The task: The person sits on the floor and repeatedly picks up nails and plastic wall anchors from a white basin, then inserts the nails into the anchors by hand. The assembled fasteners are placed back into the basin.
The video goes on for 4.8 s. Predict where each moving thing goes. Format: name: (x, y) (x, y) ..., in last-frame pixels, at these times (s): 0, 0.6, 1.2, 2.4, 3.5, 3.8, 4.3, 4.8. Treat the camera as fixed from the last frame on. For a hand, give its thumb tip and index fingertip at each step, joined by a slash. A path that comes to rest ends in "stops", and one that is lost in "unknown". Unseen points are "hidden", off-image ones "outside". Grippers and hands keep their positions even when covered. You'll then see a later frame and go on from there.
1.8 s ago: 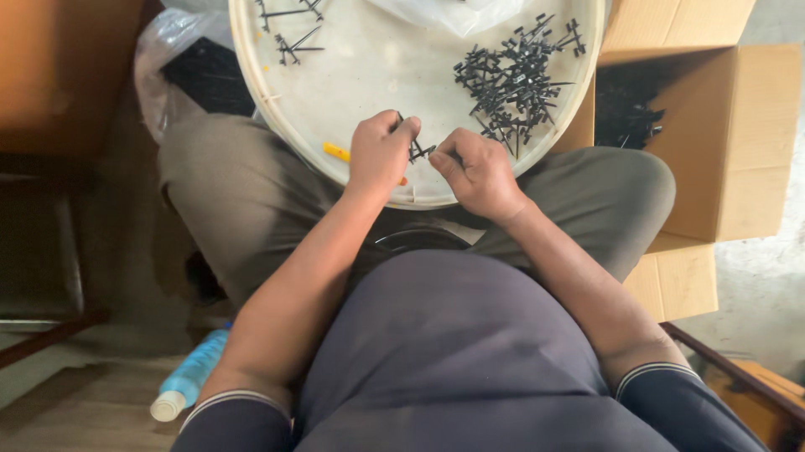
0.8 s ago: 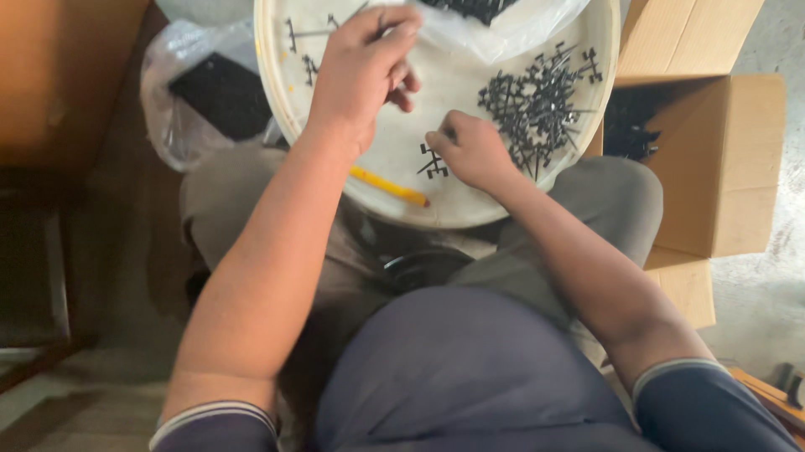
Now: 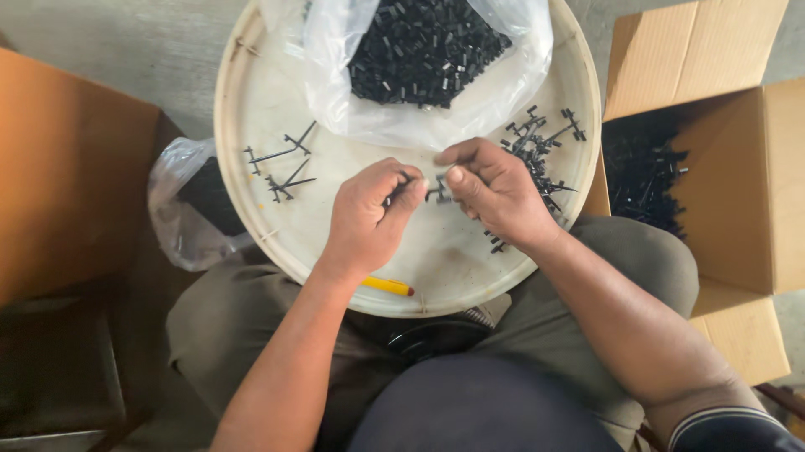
black plastic stem with small clips: (436, 191) (431, 184) (397, 191) (440, 207) (348, 130) (326, 111) hidden hidden
left hand: (419, 183)/(414, 186) (426, 185)/(415, 180) (399, 160)/(397, 184) (436, 193)/(422, 194) (316, 130)/(315, 138) (316, 110)/(294, 88) (389, 138)/(360, 107) (429, 204)/(420, 184)
right hand: (452, 172)/(446, 169) (464, 169)/(451, 178) (439, 206)/(455, 200) (443, 170)/(449, 190) (465, 168)/(464, 178) (494, 51)/(491, 16) (513, 169)/(510, 146) (505, 182)/(500, 166)

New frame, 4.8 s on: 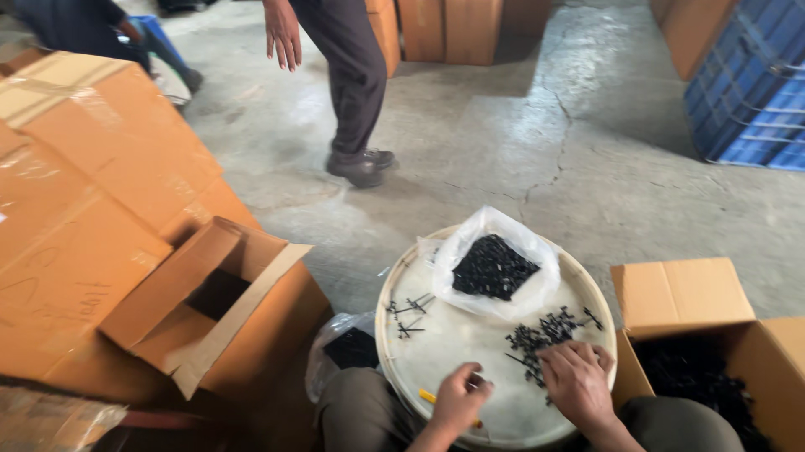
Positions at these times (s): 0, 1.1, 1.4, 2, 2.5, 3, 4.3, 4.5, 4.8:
black plastic stem with small clips: (475, 380) (492, 377) (498, 381) (493, 379) (489, 377) (475, 372) (477, 382) (446, 363) (442, 355)
left hand: (488, 386)/(481, 372) (488, 372)/(488, 371) (488, 380)/(485, 380) (496, 385)/(495, 383) (486, 370)/(480, 373) (473, 361)/(459, 378) (478, 376)/(464, 387) (448, 349)/(442, 369) (436, 341)/(445, 346)
right hand: (543, 363)/(538, 350) (515, 366)/(501, 355) (501, 386)/(497, 381) (513, 368)/(514, 386) (490, 383)/(497, 394) (507, 381)/(501, 378) (481, 399)/(487, 402) (486, 404)/(490, 403) (515, 363)/(509, 357)

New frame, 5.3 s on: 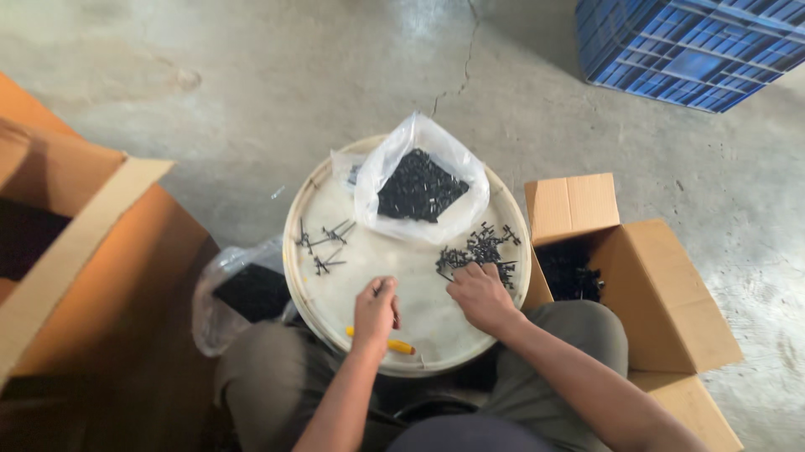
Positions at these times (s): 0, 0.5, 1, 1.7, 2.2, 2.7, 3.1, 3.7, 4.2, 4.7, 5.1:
black plastic stem with small clips: (449, 277) (443, 279) (437, 312) (418, 313) (408, 314) (413, 315) (416, 315) (442, 315) (422, 311) (398, 332) (382, 300)
left hand: (393, 279)/(400, 284) (416, 291)/(421, 296) (431, 307)/(429, 313) (426, 315)/(418, 299) (416, 299)/(410, 300) (421, 310)/(421, 309) (414, 297)/(411, 317) (446, 311)/(438, 318) (421, 306)/(415, 313) (407, 303)/(403, 319) (376, 278)/(382, 286)
right hand: (462, 297)/(457, 296) (453, 296)/(452, 287) (450, 320)/(447, 307) (439, 306)/(436, 304) (438, 292)/(433, 304) (422, 319)/(440, 321) (444, 315)/(449, 315) (450, 313)/(446, 313) (451, 304)/(448, 315) (422, 324)/(432, 320) (440, 301)/(437, 303)

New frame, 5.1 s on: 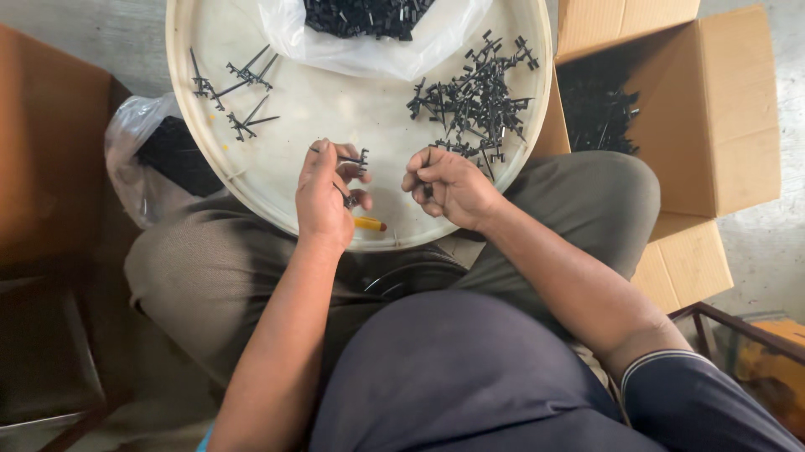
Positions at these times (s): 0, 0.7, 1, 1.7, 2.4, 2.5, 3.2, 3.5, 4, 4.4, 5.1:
black plastic stem with small clips: (357, 159) (367, 187) hidden hidden hidden hidden hidden hidden hidden hidden hidden
black plastic stem with small clips: hidden hidden (425, 158) (389, 129) (392, 136) (386, 147) (394, 189) (413, 183) (402, 174) (359, 175) hidden
left hand: (328, 145)/(340, 154) (371, 153)/(378, 150) (416, 193)/(405, 169) (398, 174)/(395, 176) (363, 149)/(370, 144) (370, 153)/(365, 149) (392, 165)/(390, 169) (404, 174)/(397, 178) (395, 170)/(387, 174) (352, 150)/(351, 179) (337, 143)/(351, 156)
right hand: (424, 167)/(420, 170) (440, 147)/(443, 142) (443, 137)/(451, 143) (409, 173)/(417, 179) (406, 145)/(415, 142) (405, 156)/(411, 156) (412, 177)/(411, 167) (416, 162)/(425, 169) (414, 171)/(413, 180) (410, 183)/(421, 181) (428, 223)/(421, 218)

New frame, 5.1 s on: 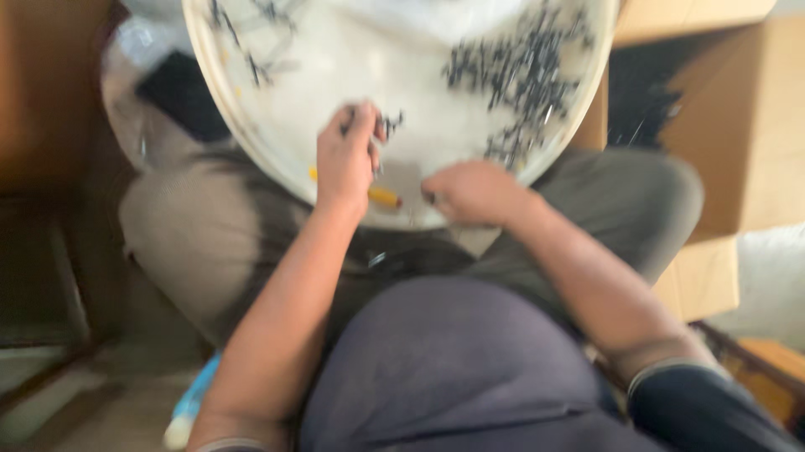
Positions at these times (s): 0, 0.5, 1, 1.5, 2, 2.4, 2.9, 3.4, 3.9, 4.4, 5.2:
clear plastic bag of black stems: (161, 90) (161, 90) (161, 90) (161, 90) (161, 90) (161, 90) (161, 90) (161, 90) (223, 83) (203, 74) (141, 103)
black plastic stem with small clips: (391, 123) (404, 123) (423, 145) (441, 152) (423, 162) (391, 137) (365, 147) (177, 128) hidden hidden hidden
left hand: (365, 102)/(376, 119) (389, 98)/(400, 112) (412, 122)/(406, 140) (449, 149)/(432, 153) (440, 139)/(421, 150) (376, 101)/(375, 127) (354, 114)/(364, 121) (101, 65)/(136, 71) (138, 86)/(118, 99) (193, 111)/(200, 110) (153, 159)/(142, 154)
right hand: (443, 203)/(436, 197) (504, 12)/outside (457, 157)/(460, 133) (452, 125)/(447, 143) (440, 148)/(439, 160) (441, 203)/(447, 199) (547, 57)/(548, 36) (513, 179)/(520, 166) (540, 191)/(548, 184) (535, 190)/(543, 180) (499, 191)/(502, 178)

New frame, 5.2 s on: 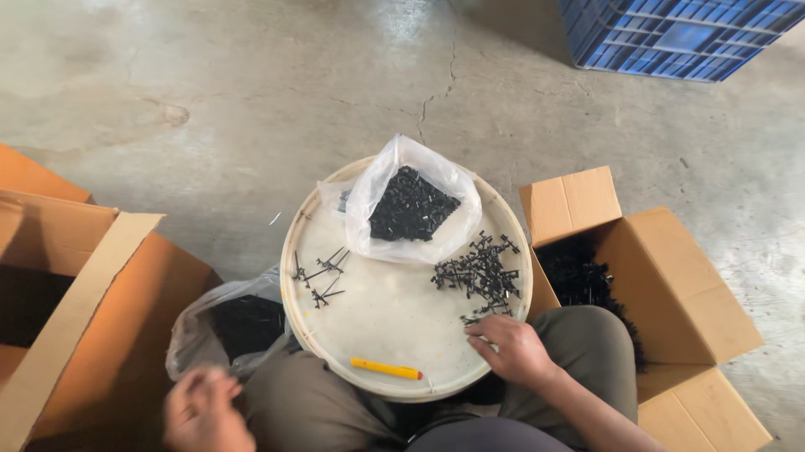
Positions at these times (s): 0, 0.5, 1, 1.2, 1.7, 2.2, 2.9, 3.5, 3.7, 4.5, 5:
black plastic stem with small clips: (473, 324) (437, 353) (423, 401) (427, 380) (422, 350) (412, 341) (448, 363) (438, 360) (427, 360) (422, 356) hidden
left hand: (221, 383)/(209, 382) (418, 345)/(418, 353) (424, 376)/(419, 388) (427, 359)/(423, 375) (415, 342)/(414, 340) (409, 353)/(407, 351) (445, 371)/(440, 370) (437, 367)/(432, 366) (419, 362)/(416, 358) (420, 344)/(411, 353) (415, 343)/(405, 351)
right hand: (473, 348)/(472, 339) (461, 385)/(438, 373) (467, 416)/(446, 410) (463, 397)/(448, 391) (441, 337)/(427, 323) (431, 355)/(427, 335) (442, 342)/(444, 347) (437, 359)/(441, 368) (430, 366)/(439, 364) (419, 345)/(423, 350) (420, 348)/(421, 356)

